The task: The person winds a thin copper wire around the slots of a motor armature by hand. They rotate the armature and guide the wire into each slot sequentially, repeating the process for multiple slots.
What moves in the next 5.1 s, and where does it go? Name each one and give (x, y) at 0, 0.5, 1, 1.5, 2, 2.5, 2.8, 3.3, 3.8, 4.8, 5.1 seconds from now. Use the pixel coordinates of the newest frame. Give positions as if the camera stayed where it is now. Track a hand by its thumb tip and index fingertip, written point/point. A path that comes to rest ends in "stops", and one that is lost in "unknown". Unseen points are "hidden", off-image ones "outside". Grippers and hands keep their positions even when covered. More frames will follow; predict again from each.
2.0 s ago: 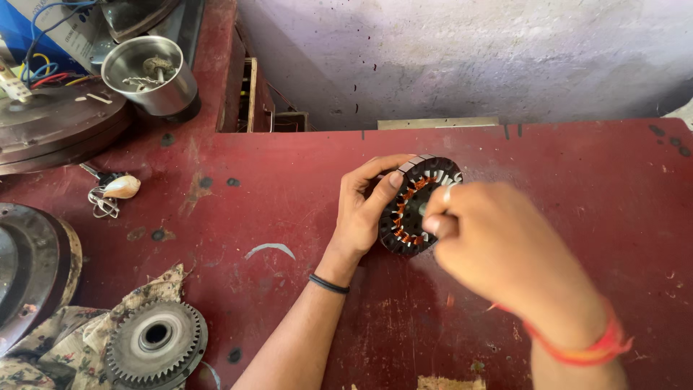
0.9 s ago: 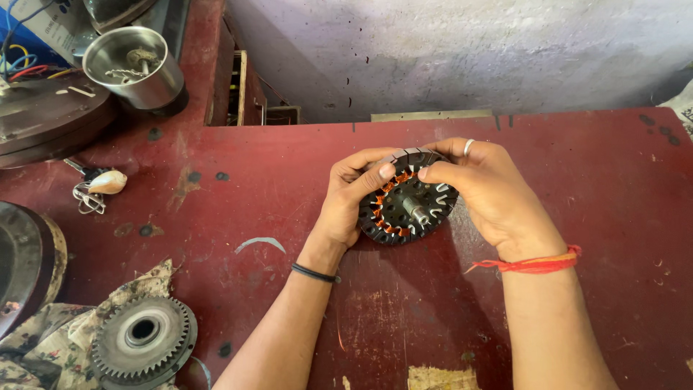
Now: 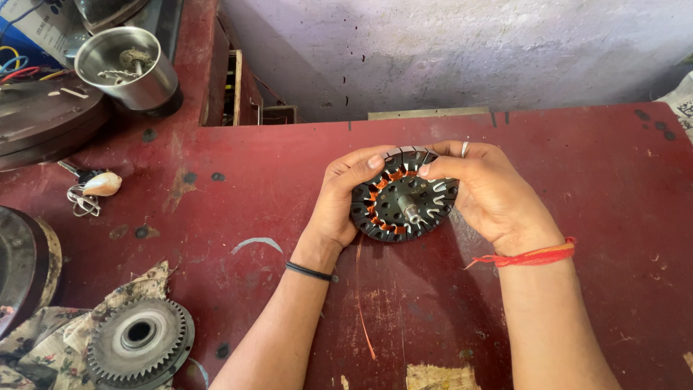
black slotted motor armature: (403, 195) (402, 196) (402, 196) (404, 196) (409, 199) (408, 201) (410, 200) (405, 199) (427, 181) (403, 201) (403, 201)
thin copper wire: (358, 292) (345, 318) (360, 291) (348, 305) (348, 305) (348, 305) (348, 305) (349, 301) (330, 334) (358, 299) (360, 303)
left hand: (378, 159)/(396, 153) (379, 160)/(398, 153) (380, 161)/(394, 153) (375, 159)/(387, 153) (382, 156)/(392, 149) (393, 167)/(394, 148) (391, 166)/(399, 152) (390, 168)/(392, 144) (397, 176)/(400, 143) (380, 166)/(383, 175) (403, 184)/(385, 172)
right hand: (426, 169)/(419, 159) (425, 169)/(419, 159) (415, 169)/(413, 159) (419, 176)/(413, 164) (413, 176)/(415, 169) (414, 177)/(415, 173) (426, 176)/(434, 152) (412, 193)/(402, 176) (344, 265)/(347, 262) (414, 188)/(399, 166) (414, 189)/(406, 183)

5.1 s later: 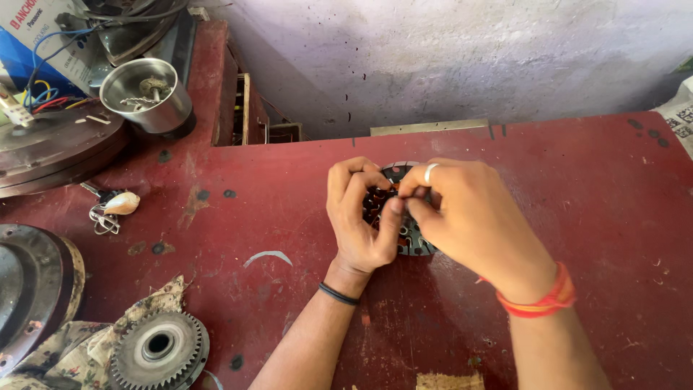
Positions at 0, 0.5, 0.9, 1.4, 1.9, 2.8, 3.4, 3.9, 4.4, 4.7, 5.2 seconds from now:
black slotted motor armature: (404, 211) (402, 193) (417, 211) (422, 214) (423, 213) (417, 210) (417, 211) (416, 210) (423, 214) (428, 215) (428, 215)
thin copper wire: (365, 309) (356, 307) (430, 246) (431, 232) (443, 234) (435, 257) (419, 266) (426, 261) (440, 271) (420, 273) (419, 271)
left hand: (403, 195)/(386, 184) (427, 222)/(415, 191) (411, 191)/(402, 186) (420, 197)/(415, 178) (422, 202)/(416, 176) (431, 216)/(407, 174) (418, 206)/(409, 187) (411, 202)/(401, 183) (438, 227)/(411, 217) (411, 213)/(405, 213) (400, 224)/(392, 227)
right hand: (413, 200)/(406, 194) (407, 237)/(407, 233) (427, 147)/(429, 144) (434, 153)/(436, 149) (438, 161)/(436, 152) (456, 174)/(435, 169) (443, 175)/(432, 171) (448, 179)/(429, 179) (450, 185)/(432, 187) (456, 174)/(442, 184) (447, 193)/(444, 174)

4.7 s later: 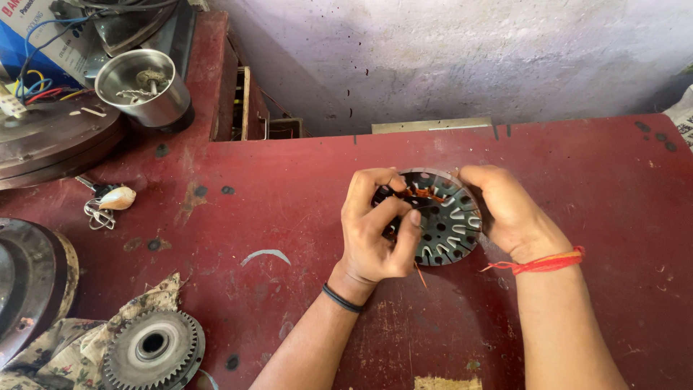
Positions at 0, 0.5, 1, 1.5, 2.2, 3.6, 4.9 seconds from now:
black slotted motor armature: (430, 217) (431, 218) (433, 220) (437, 224) (427, 219) (405, 215) (407, 218)
thin copper wire: (420, 275) (421, 274) (422, 306) (424, 309) (393, 292) (402, 288) (410, 283)
left hand: (414, 215)/(407, 215) (402, 226)/(394, 229) (434, 227)/(415, 224) (426, 216)/(417, 215) (376, 241)/(400, 243) (406, 189)/(404, 172) (405, 195)/(397, 188)
right hand: (459, 176)/(444, 186) (450, 195)/(447, 176) (441, 208)/(437, 199) (434, 208)/(434, 203) (440, 217)/(429, 185) (421, 193)/(413, 184) (402, 240)/(415, 230)

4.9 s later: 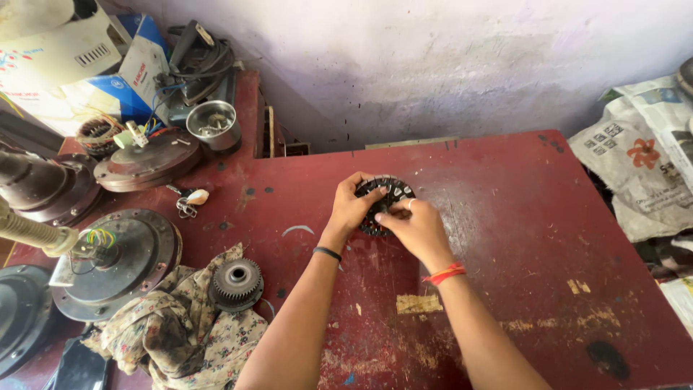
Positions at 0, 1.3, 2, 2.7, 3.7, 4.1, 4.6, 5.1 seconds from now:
thin copper wire: (388, 244) (403, 266) (399, 254) (398, 257) (413, 272) stops
left hand: (383, 190)/(379, 186) (386, 193)/(389, 189) (384, 191)/(389, 179) (378, 188)/(386, 172) (395, 187)/(397, 170) (387, 177)/(386, 172) (389, 166)/(391, 175) (388, 168)/(391, 174)
right hand: (381, 217)/(391, 211) (392, 175)/(396, 173) (400, 169)/(401, 168) (394, 204)/(394, 199) (408, 177)/(409, 176) (398, 180)/(399, 175) (397, 190)/(394, 174) (390, 190)/(397, 184)

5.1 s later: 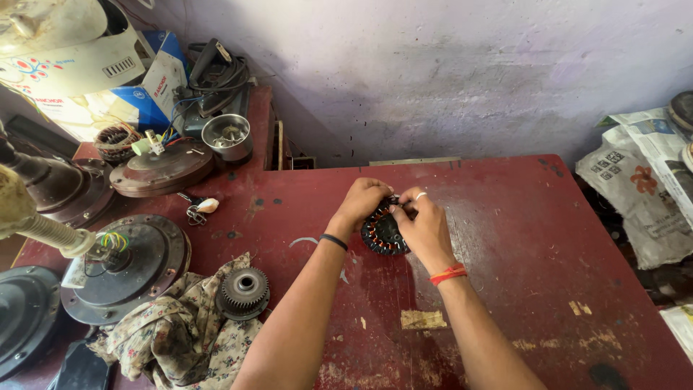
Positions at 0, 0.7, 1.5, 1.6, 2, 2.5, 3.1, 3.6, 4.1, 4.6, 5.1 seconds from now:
black slotted motor armature: (386, 227) (386, 225) (390, 227) (390, 227) (392, 227) (392, 227) (391, 229) (392, 227) (390, 227) (392, 207) (392, 175)
thin copper wire: (415, 287) (411, 284) (394, 237) (394, 237) (398, 230) (391, 254) (359, 297) (388, 246) stops
left hand: (392, 186)/(396, 192) (391, 189)/(395, 191) (386, 211)/(384, 194) (385, 213)/(385, 195) (388, 217)/(384, 195) (388, 215)/(387, 200) (383, 216)/(383, 206) (383, 214)/(383, 210) (384, 213)/(385, 211) (386, 193)/(383, 195) (383, 163)/(377, 156)
right hand: (394, 207)/(402, 202) (400, 213)/(403, 208) (401, 238)/(398, 236) (402, 238)/(398, 235) (404, 224)/(404, 223) (401, 264)/(395, 266) (374, 335)/(381, 337) (395, 209)/(399, 201) (397, 214)/(403, 203) (399, 199)/(409, 190) (402, 170)/(417, 151)

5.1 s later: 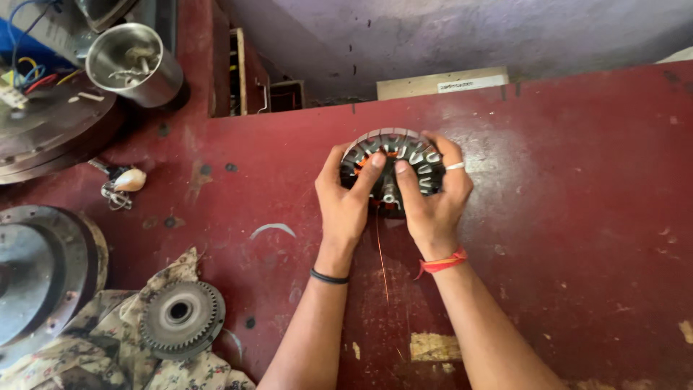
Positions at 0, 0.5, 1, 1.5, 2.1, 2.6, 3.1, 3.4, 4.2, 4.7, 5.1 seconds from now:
black slotted motor armature: (391, 173) (388, 183) (389, 190) (386, 194) (384, 202) (389, 225) (391, 224) (391, 224) (391, 225) (394, 225) (397, 227)
thin copper wire: (382, 260) (382, 260) (382, 260) (382, 260) (370, 278) (413, 274) (409, 275) (403, 285) (398, 301) (405, 298) (414, 300)
left hand: (379, 156)/(370, 146) (376, 184)/(359, 150) (392, 198)/(374, 207) (388, 197)/(376, 204) (392, 214)/(387, 197) (386, 212)/(383, 213) (402, 225)/(387, 217) (408, 236)/(395, 230) (399, 228)/(388, 207) (402, 229)/(390, 204) (403, 231)/(395, 205)
right hand: (405, 167)/(426, 141) (397, 178)/(402, 156) (401, 184)/(400, 170) (392, 188)/(393, 174) (364, 257)/(363, 252) (409, 208)/(405, 194) (407, 187)/(404, 177) (413, 188)/(407, 179) (424, 196)/(412, 192) (415, 192)/(412, 182) (418, 189)/(415, 183)

